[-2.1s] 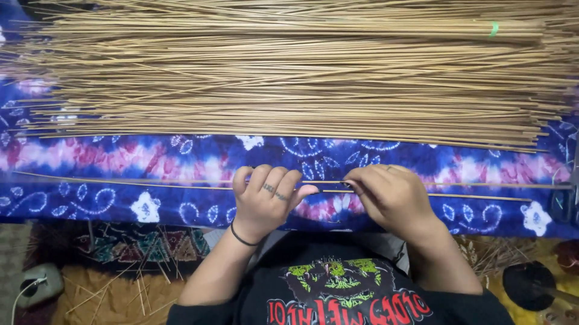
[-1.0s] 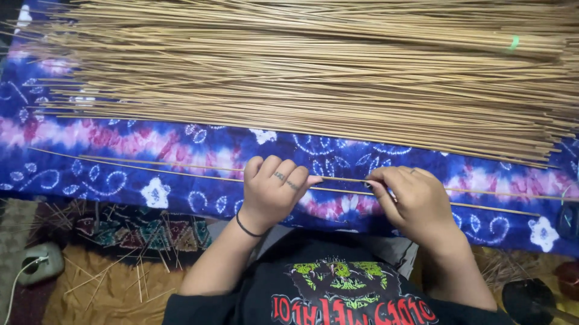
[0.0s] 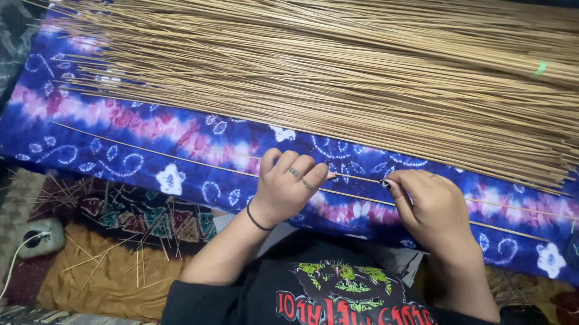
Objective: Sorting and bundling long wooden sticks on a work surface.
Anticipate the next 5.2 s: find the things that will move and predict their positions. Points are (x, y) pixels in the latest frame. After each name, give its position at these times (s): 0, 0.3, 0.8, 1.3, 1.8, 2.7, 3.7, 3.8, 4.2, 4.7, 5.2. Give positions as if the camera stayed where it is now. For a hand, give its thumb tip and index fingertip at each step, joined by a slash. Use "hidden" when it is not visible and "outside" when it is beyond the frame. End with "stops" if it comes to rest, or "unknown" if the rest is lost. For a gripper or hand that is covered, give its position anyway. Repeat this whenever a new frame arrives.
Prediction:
long thin wooden stick: (439, 193) (480, 211) (517, 208) (537, 202) (508, 196) (384, 170) (320, 180) (323, 180) (332, 183) (328, 186) (327, 186)
left hand: (333, 172)/(325, 170) (340, 174)/(329, 171) (347, 175)/(336, 174) (339, 174)/(330, 172) (346, 169)/(347, 163) (339, 163)/(338, 157) (335, 186)/(336, 183) (336, 186)/(337, 183) (340, 195)/(337, 184) (338, 193)/(334, 189) (326, 188)/(324, 184)
right hand: (383, 184)/(382, 179) (391, 187)/(384, 182) (368, 185)/(364, 178) (378, 184)/(372, 177) (385, 175)/(384, 170) (399, 180)/(404, 180) (384, 196)/(386, 193) (386, 199)/(389, 195) (398, 201)/(400, 199) (392, 205)/(395, 204) (394, 205)/(397, 203)

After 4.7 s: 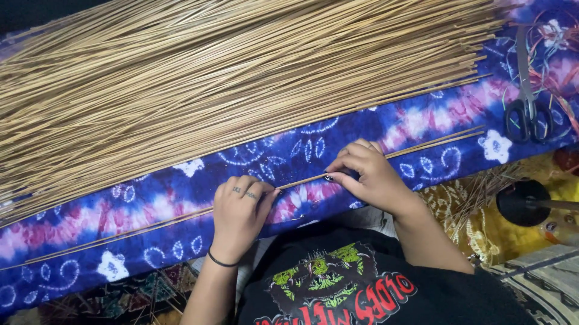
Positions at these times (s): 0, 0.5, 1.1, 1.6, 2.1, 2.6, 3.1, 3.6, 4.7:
long thin wooden stick: (262, 191) (261, 191) (262, 193) (260, 195) (249, 201) stops
long thin wooden stick: hidden hidden hidden hidden hidden (238, 144) (169, 209) (145, 220) (105, 218)
left hand: (275, 192)/(269, 191) (261, 193)/(258, 192) (267, 196)/(262, 195) (270, 196)/(266, 195) (258, 172)/(251, 165) (247, 146)/(242, 140) (249, 177)/(253, 173) (277, 188)/(269, 179) (252, 184)/(245, 185)
right hand: (329, 177)/(331, 174) (331, 176)/(332, 173) (336, 173)/(336, 170) (335, 174)/(336, 171) (333, 141)/(332, 130) (338, 112)/(340, 103) (306, 177)/(309, 170) (297, 181)/(299, 179) (299, 172)/(301, 171)

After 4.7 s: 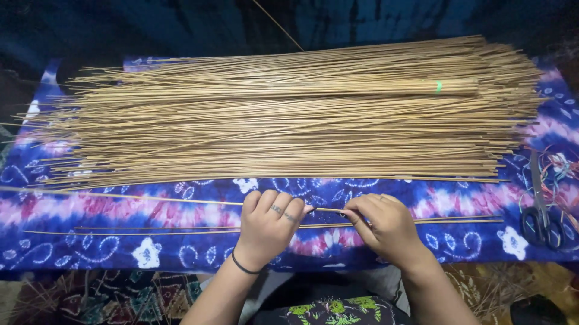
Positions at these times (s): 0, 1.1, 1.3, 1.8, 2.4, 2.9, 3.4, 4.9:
long thin wooden stick: (185, 200) (171, 206) (161, 205) (171, 200) (204, 210) (234, 207) (256, 205) (302, 207)
left hand: (309, 207)/(300, 207) (312, 205)/(303, 204) (317, 208)/(305, 207) (313, 206)/(303, 206) (305, 212)/(298, 211) (312, 207)/(302, 206) (327, 216)/(309, 203) (326, 210)/(308, 204)
right hand: (345, 210)/(345, 211) (359, 206)/(357, 206) (351, 210)/(350, 208) (352, 210)/(352, 211) (346, 213)/(346, 214) (363, 207)/(360, 210) (356, 214)/(357, 211) (346, 211)/(345, 211)

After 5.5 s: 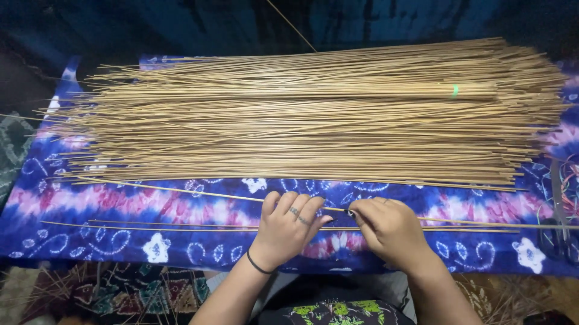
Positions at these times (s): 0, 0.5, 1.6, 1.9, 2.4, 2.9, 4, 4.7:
long thin wooden stick: (335, 209) (371, 217) (438, 219) (460, 232) (490, 207) (496, 220) (367, 209) (300, 208)
left hand: (330, 212)/(319, 201) (329, 211)/(320, 207) (326, 219)/(299, 213) (328, 222)/(301, 217) (330, 216)/(302, 222) (319, 212)/(313, 209) (301, 204)/(299, 205) (319, 208)/(325, 202)
right hand: (357, 214)/(354, 212) (352, 215)/(351, 215) (359, 220)/(357, 218) (357, 223)/(356, 221) (342, 222)/(343, 215) (338, 216)/(336, 209) (351, 207)/(359, 207) (364, 207)/(366, 206)

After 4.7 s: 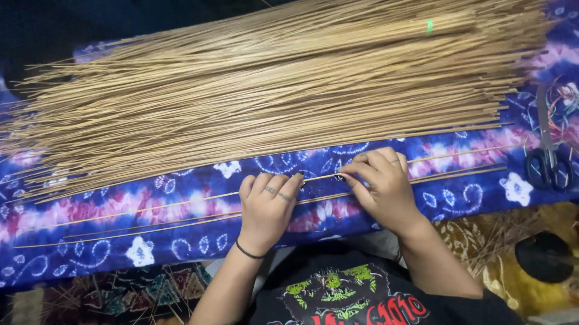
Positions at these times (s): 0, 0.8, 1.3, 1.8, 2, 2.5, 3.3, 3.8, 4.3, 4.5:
long thin wooden stick: (280, 185) (294, 188) (292, 198) (294, 197) (296, 197) (286, 202) stops
long thin wooden stick: hidden hidden hidden hidden hidden hidden (267, 153) (265, 173) (242, 196) (224, 197)
left hand: (296, 184)/(301, 177) (295, 193)/(296, 191) (295, 204)/(292, 199) (294, 203)/(291, 201) (293, 204)/(290, 201) (295, 202)/(288, 185) (272, 152)/(269, 145) (303, 170)/(303, 166) (297, 188)/(294, 190) (299, 192)/(296, 194)
right hand: (343, 175)/(345, 173) (340, 189)/(341, 183) (348, 196)/(349, 189) (356, 195)/(360, 191) (360, 194)/(367, 192) (363, 181)/(364, 166) (354, 134)/(355, 128) (328, 168)/(327, 161) (331, 189)/(330, 183) (335, 192)/(335, 191)

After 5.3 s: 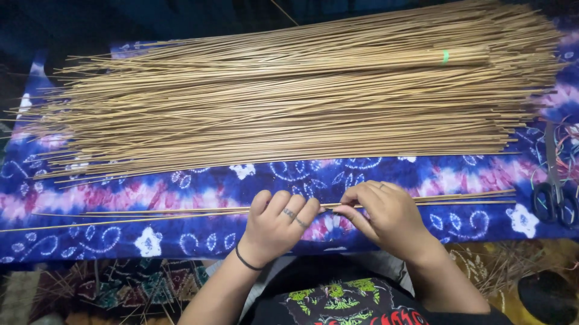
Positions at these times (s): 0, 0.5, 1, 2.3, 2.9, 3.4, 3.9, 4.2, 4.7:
long thin wooden stick: (204, 215) (171, 206) (146, 214) (167, 192) (214, 191) (271, 186) (306, 194) (350, 196) (394, 186)
left hand: (317, 204)/(310, 204) (313, 201)/(307, 202) (320, 201)/(313, 200) (294, 180)/(286, 182) (304, 182)/(299, 181) (300, 185)/(291, 184) (319, 192)/(311, 191) (318, 192)/(312, 190) (311, 190)/(302, 188)
right hand: (339, 206)/(344, 200) (347, 203)/(347, 200) (343, 203)/(343, 199) (413, 172)/(405, 172) (410, 171)/(393, 175) (413, 176)/(398, 180) (370, 184)/(359, 191) (364, 189)/(354, 194) (380, 184)/(369, 188)

